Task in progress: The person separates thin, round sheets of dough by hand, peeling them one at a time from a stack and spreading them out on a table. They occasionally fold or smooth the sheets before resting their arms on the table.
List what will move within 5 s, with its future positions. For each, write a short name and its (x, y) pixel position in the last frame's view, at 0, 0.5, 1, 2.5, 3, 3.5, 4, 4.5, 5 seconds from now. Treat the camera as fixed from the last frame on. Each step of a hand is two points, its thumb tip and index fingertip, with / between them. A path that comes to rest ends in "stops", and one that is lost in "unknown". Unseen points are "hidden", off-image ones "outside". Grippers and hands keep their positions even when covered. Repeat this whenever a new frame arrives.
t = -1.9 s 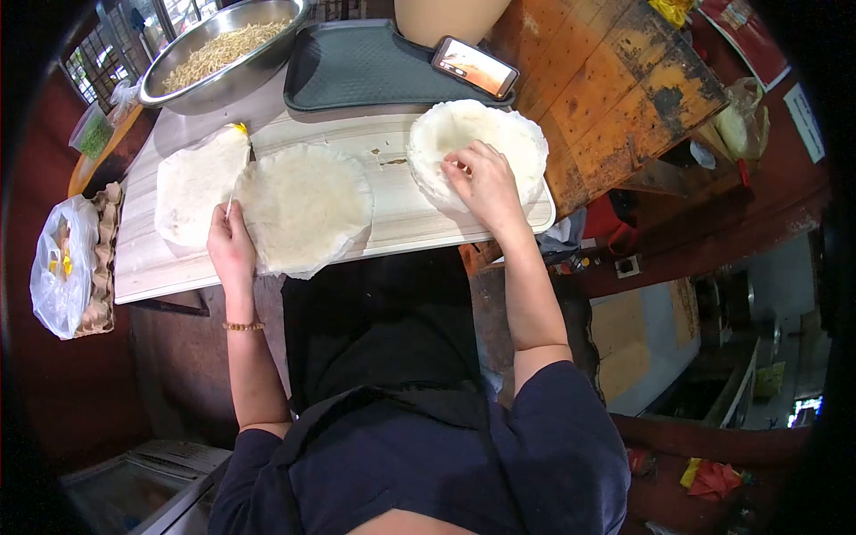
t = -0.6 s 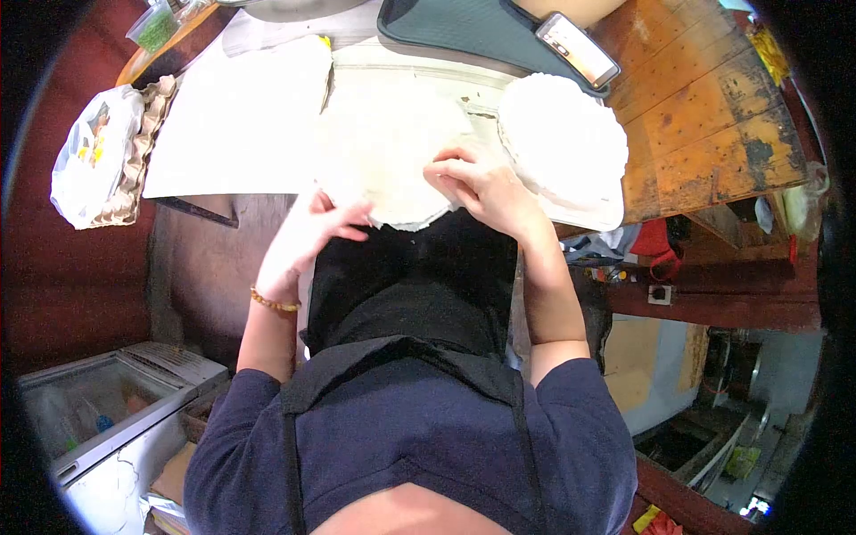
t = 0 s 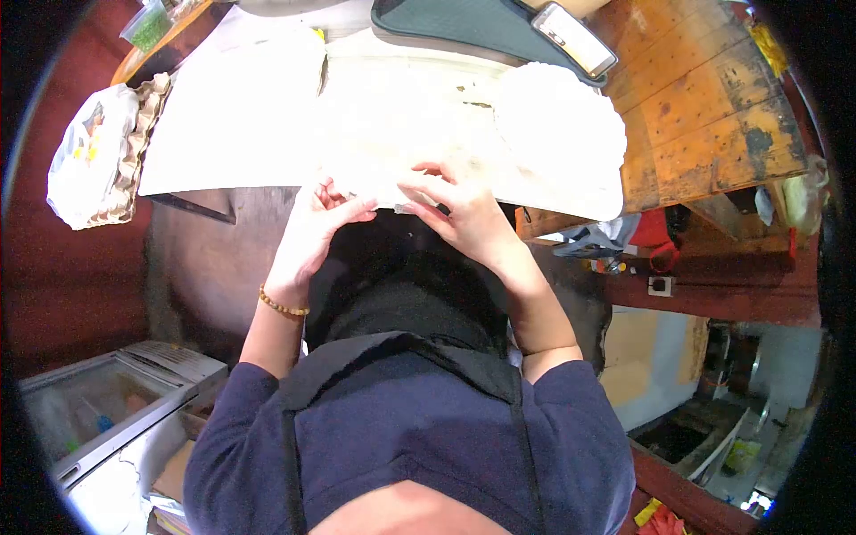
thin round dough sheet: (391, 144) (385, 144) (393, 140) (406, 110) (457, 108) (502, 103) (533, 123) (578, 86) (568, 123)
thin round dough sheet: hidden hidden hidden (337, 150) (337, 147) (347, 141) (337, 137) (368, 127) (368, 127)
left hand: (370, 193)/(365, 171) (381, 196)/(375, 171) (380, 196)/(367, 165) (285, 120)/(293, 126) (273, 128)/(280, 131) (273, 120)/(284, 127) (260, 115)/(265, 127) (330, 79)/(323, 67) (519, 75)/(511, 59)
right hand: (412, 206)/(405, 179) (396, 189)/(400, 180) (420, 146)/(421, 141) (464, 69)/(466, 90) (516, 71)/(522, 99) (563, 79)/(564, 105) (581, 84)/(576, 104) (639, 77)/(629, 88) (614, 127)/(626, 131)

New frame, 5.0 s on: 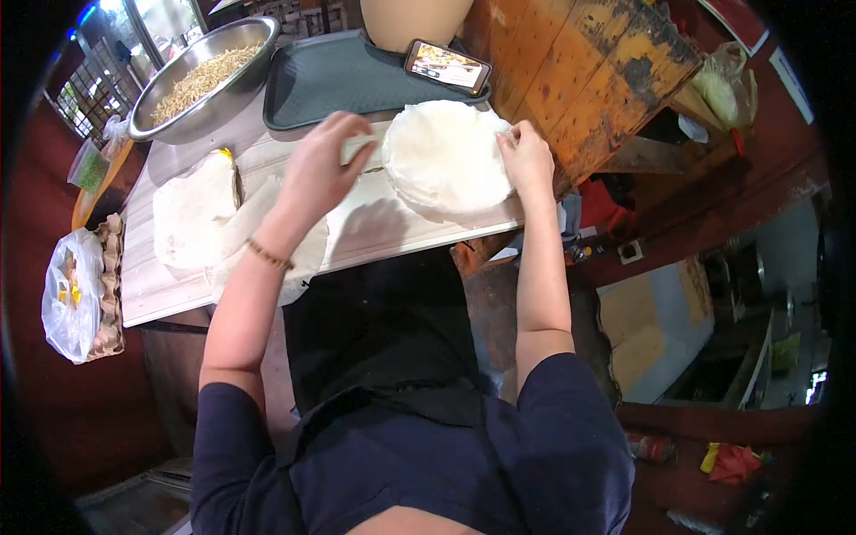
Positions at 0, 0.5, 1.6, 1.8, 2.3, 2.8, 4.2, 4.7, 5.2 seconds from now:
thin round dough sheet: (278, 241) (278, 241) (280, 253) (310, 227) (429, 137) (457, 160) (450, 157) stops
left hand: (374, 140)/(365, 128) (453, 153)/(451, 129) (265, 215)/(270, 187) (289, 275)/(290, 182) (376, 165)/(355, 110) (413, 139)/(403, 138) (481, 145)/(482, 104) (583, 412)/(610, 391) (568, 416)/(600, 392)
right hand: (500, 135)/(514, 132) (462, 151)/(469, 124) (315, 275)/(315, 263) (338, 172)/(350, 172) (479, 80)/(481, 90) (494, 140)/(503, 142) (475, 126)/(485, 99) (277, 335)/(280, 352) (276, 345)/(280, 361)

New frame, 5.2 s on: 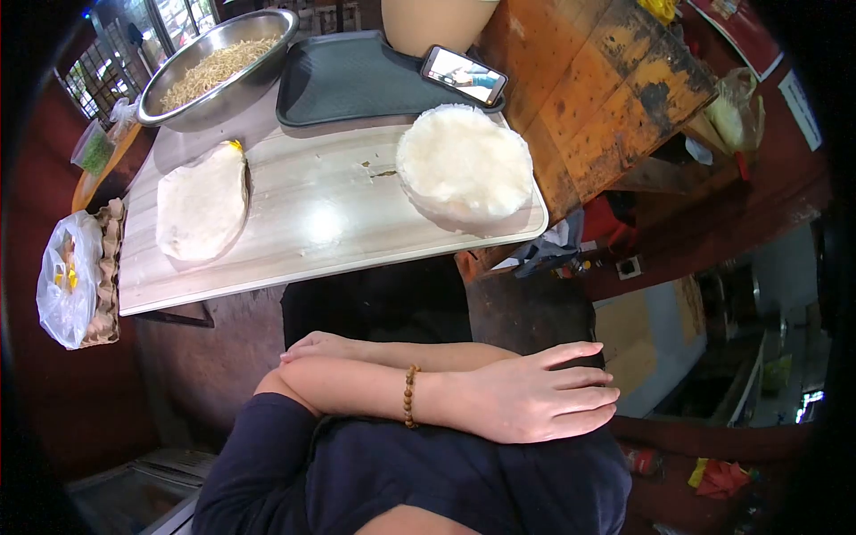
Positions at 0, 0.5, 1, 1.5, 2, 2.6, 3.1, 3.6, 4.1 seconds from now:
thick dough sheet stack with yellow spot: (202, 202) (202, 202) (202, 202) (202, 202) (202, 202) (202, 202) (202, 202) (227, 205) (267, 199)
left hand: (574, 425)/(605, 403) (580, 430)/(613, 408) (551, 406)/(584, 389) (544, 397)/(576, 380) (544, 398)/(577, 380) (544, 401)/(576, 382) (205, 165)/(192, 143) (187, 192)/(181, 192) (218, 192)/(203, 184)
right hand: (282, 345)/(285, 362) (284, 351)/(289, 365) (285, 355)/(292, 368) (285, 359)/(294, 371) (287, 363)/(297, 373) (286, 369)/(299, 378) (315, 324)/(329, 333) (402, 150)/(398, 146) (497, 89)/(484, 61)

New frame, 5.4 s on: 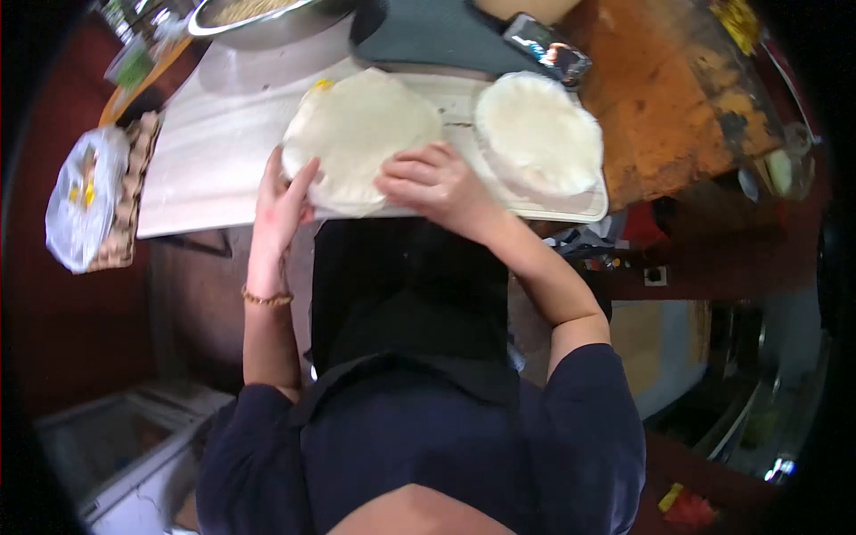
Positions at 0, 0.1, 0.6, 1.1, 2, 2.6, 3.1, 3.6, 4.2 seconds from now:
thick dough sheet stack with yellow spot: (361, 139) (361, 143) (368, 155) (370, 162) (375, 158) (372, 157) (374, 157) (376, 164) (366, 183)
left hand: (315, 159)/(287, 143) (311, 162)/(287, 150) (338, 202)/(319, 177) (346, 217)/(349, 191) (360, 190)/(359, 173) (356, 170)/(355, 162) (392, 237)/(398, 204) (378, 225)/(388, 207) (379, 226)/(385, 215)
right hand: (398, 193)/(387, 178) (402, 196)/(392, 182) (380, 218)/(378, 195) (385, 219)/(381, 197) (393, 171)/(392, 168) (392, 192)/(396, 173) (391, 179)/(389, 165) (389, 160)/(400, 152) (406, 54)/(417, 60)

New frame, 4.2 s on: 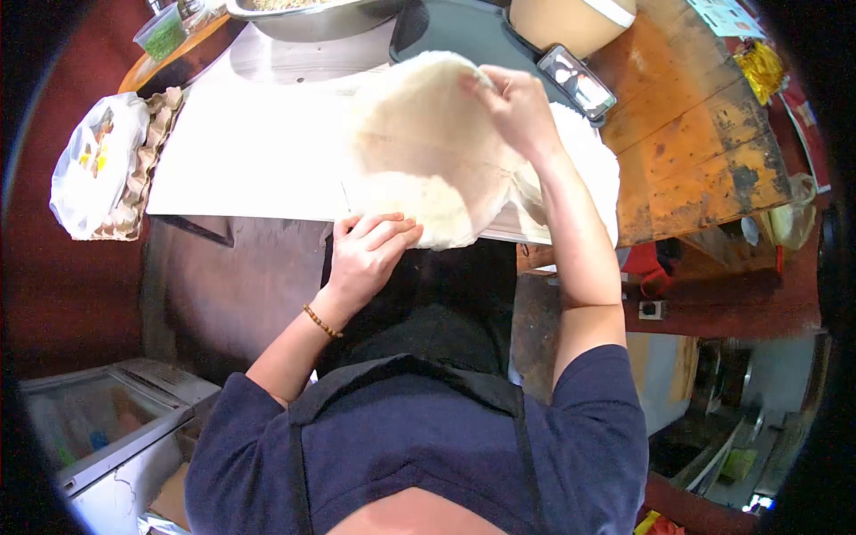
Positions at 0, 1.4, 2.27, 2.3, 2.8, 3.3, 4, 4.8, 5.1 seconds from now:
thick dough sheet stack with yellow spot: (401, 194) (298, 164) (306, 147) stops
thin bunch of round dough sheets: (425, 118) (505, 14) (419, 163) (420, 163) (423, 168) (427, 162) (424, 165) (431, 155) (432, 152)
left hand: (408, 238)/(417, 229) (219, 207)/(226, 196) (358, 167)/(373, 163) (360, 169)/(373, 164) (422, 213)/(394, 174) (424, 215)/(400, 160) (413, 197)/(392, 178) (400, 183)/(396, 161) (402, 169)/(392, 152)
right hand: (461, 74)/(468, 81) outside (451, 229)/(449, 193) (450, 231)/(450, 195) (449, 228)/(451, 205) (459, 205)/(456, 190) (437, 184)/(439, 176) (451, 186)/(456, 174) (462, 172)/(468, 168)

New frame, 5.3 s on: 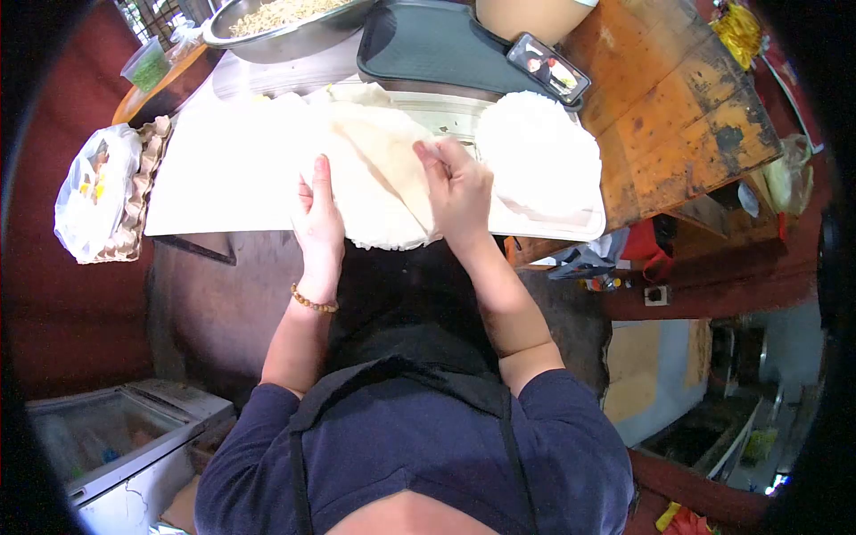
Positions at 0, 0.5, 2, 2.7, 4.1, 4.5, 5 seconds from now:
thin bunch of round dough sheets: (380, 160) (417, 113) (494, 51) (396, 146) (407, 161) (408, 165) (406, 168)
left hand: (315, 157)/(321, 149) (295, 148)/(294, 141) (215, 152)/(206, 155) (345, 162)/(367, 167) (370, 178)/(368, 181) (371, 183)/(368, 184) (370, 178)/(367, 177)
right hand: (419, 149)/(425, 147) (498, 108)/(488, 116) (532, 51)/(529, 40) (398, 183)/(395, 178) (399, 182)/(406, 180) (405, 169)/(408, 168) (413, 145)/(417, 144)

